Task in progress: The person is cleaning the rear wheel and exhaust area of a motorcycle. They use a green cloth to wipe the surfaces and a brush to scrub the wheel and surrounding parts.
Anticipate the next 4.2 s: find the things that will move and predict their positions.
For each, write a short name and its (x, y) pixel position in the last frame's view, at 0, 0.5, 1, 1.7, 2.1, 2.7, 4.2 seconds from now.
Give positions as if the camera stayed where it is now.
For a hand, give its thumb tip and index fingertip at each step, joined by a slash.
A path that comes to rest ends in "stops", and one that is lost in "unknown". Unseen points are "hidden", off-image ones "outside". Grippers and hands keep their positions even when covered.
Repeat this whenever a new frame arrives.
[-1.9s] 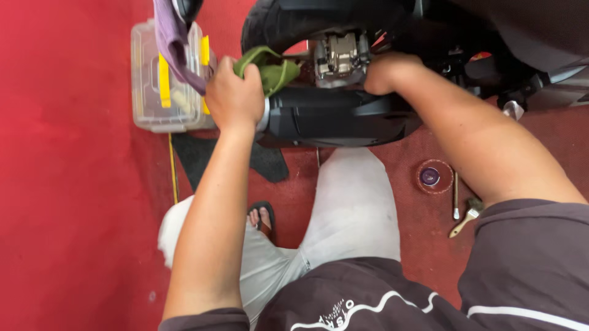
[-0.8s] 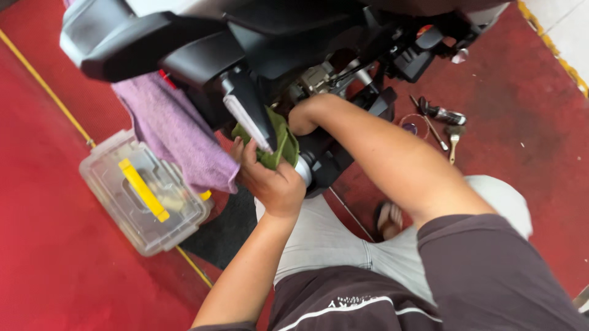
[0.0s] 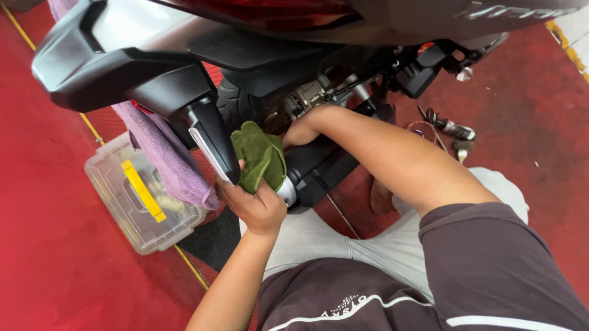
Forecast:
left hand: (255, 175)/(231, 164) (252, 179)/(233, 171) (251, 177)/(235, 167) (250, 175)/(234, 165) (249, 174)/(235, 162) (248, 173)/(233, 161) (251, 175)/(242, 160)
right hand: (281, 145)/(284, 144) (307, 145)/(304, 146) (292, 142)/(297, 135) (287, 145)/(291, 139) (279, 149)/(282, 149) (300, 131)/(304, 123) (365, 101)/(353, 99)

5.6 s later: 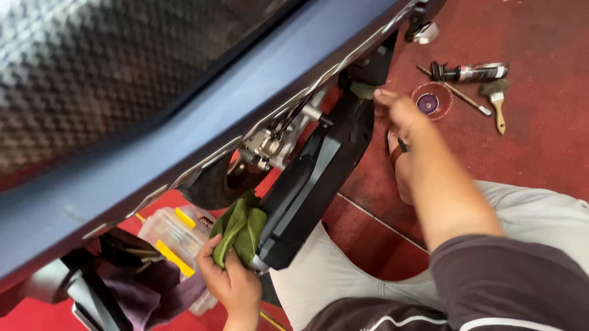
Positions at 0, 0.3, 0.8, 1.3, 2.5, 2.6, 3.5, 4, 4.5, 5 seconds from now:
green microfiber cloth: (239, 230) (237, 231) (232, 240) (231, 241) (230, 247) (231, 244) (244, 229) stops
small olive-green scrub pad: (363, 90) hidden hidden hidden (437, 104) (433, 103) (337, 103) (324, 106) (309, 109) (289, 112)
left hand: (227, 248)/(218, 238) (224, 251)/(215, 242) (219, 257)/(208, 249) (217, 258)/(207, 251) (217, 264)/(207, 255) (219, 264)/(208, 255) (232, 248)/(224, 238) (235, 244)/(226, 235) (234, 245)/(224, 235) (242, 241)/(228, 232)
right hand: (376, 93)/(370, 93) (355, 135)/(352, 134) (329, 119)/(328, 119) (308, 143)/(309, 142) (438, 112)/(447, 108) (435, 113)/(442, 107) (338, 109)/(330, 108) (329, 89)/(333, 84) (324, 96)/(329, 93) (304, 118)/(308, 110)

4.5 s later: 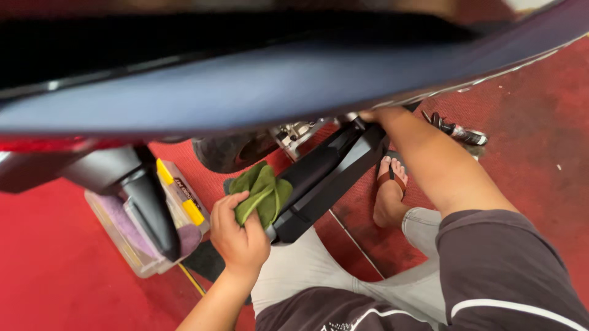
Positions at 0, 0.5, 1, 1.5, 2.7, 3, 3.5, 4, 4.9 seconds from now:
small olive-green scrub pad: (343, 109) (332, 105) hidden hidden (335, 127) (337, 148) hidden hidden (377, 102)
right hand: (350, 104)/(354, 103) (345, 115)/(350, 110) (322, 139)/(335, 129) (310, 153)/(311, 149) (348, 139)/(341, 114) (352, 146)/(339, 140) (354, 153)/(355, 145) (356, 151)/(360, 113) (384, 112)/(387, 101)

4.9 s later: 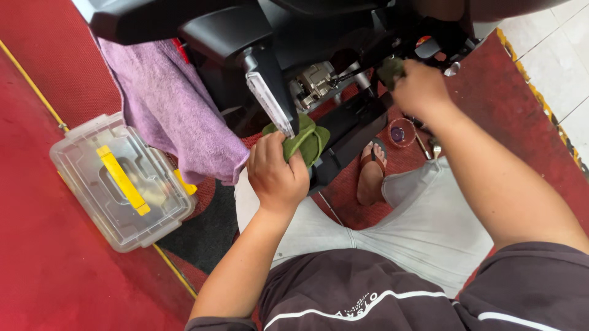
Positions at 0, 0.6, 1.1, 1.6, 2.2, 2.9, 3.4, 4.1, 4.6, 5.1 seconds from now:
green microfiber cloth: (305, 141) (305, 139) (306, 138) (305, 136) (307, 137) (309, 138) (309, 140) (310, 141) (289, 139) (254, 148)
small olive-green scrub pad: (390, 72) (354, 107) (353, 108) (347, 104) hidden hidden (361, 101) hidden hidden (346, 119)
left hand: (292, 150)/(285, 133) (293, 148)/(289, 130) (294, 150)/(289, 130) (294, 149)/(291, 132) (294, 149)/(291, 131) (295, 147)/(292, 133) (297, 147)/(290, 131) (295, 150)/(287, 143) (273, 139)/(267, 129) (254, 156)/(242, 141)
right hand: (397, 80)/(398, 72) (367, 105)/(360, 100) (364, 104)/(346, 100) (363, 103)/(347, 96) (367, 114)/(368, 106) (367, 114)/(369, 96) (370, 101)/(363, 100) (373, 116)/(373, 108) (339, 128)/(347, 130) (352, 138)/(353, 130)

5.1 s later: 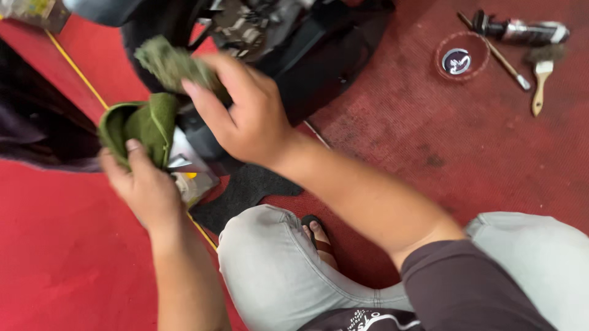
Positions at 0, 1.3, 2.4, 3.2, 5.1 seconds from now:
green microfiber cloth: (140, 129) (172, 85) (173, 83) outside (198, 90)
small olive-green scrub pad: (175, 66) (331, 40) (323, 35) (375, 27) (350, 4)
left hand: (132, 138)/(126, 123) (147, 98)/(141, 84) (150, 98)/(145, 80) outside (176, 103)/(167, 84)
right hand: (208, 90)/(210, 78) (322, 50)/(328, 35) (310, 44)/(312, 48) (411, 12)/(391, 9) (365, 6)/(357, 6)

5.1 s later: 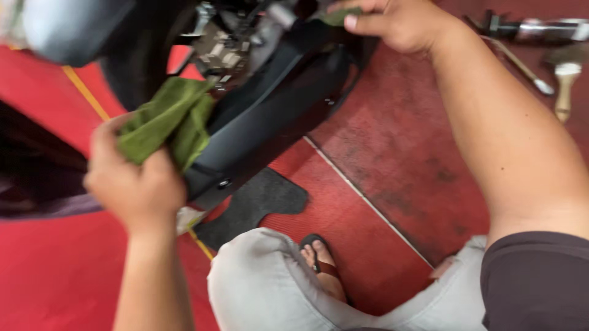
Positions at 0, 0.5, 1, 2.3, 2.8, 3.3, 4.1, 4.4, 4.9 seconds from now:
green microfiber cloth: (170, 122) (164, 135) (158, 140) (176, 140) (165, 140) (156, 135) (164, 116) (206, 44) (308, 10)
small olive-green scrub pad: (339, 16) (458, 120) stops
long thin wooden-handled brush: (511, 57) (511, 57) (494, 82) hidden (436, 107) (405, 108) (354, 109) (506, 59) (450, 126)
left hand: (146, 139)/(136, 119) (156, 168)/(156, 154) (152, 182)/(154, 170) (153, 149)/(159, 134) (148, 154)/(158, 131) (146, 160)/(147, 129) (138, 149)/(133, 131) (211, 62)/(190, 36) (302, 10)/(279, 27)
right hand: (354, 17)/(347, 16) (507, 90)/(506, 89) (513, 94)/(521, 92) unknown

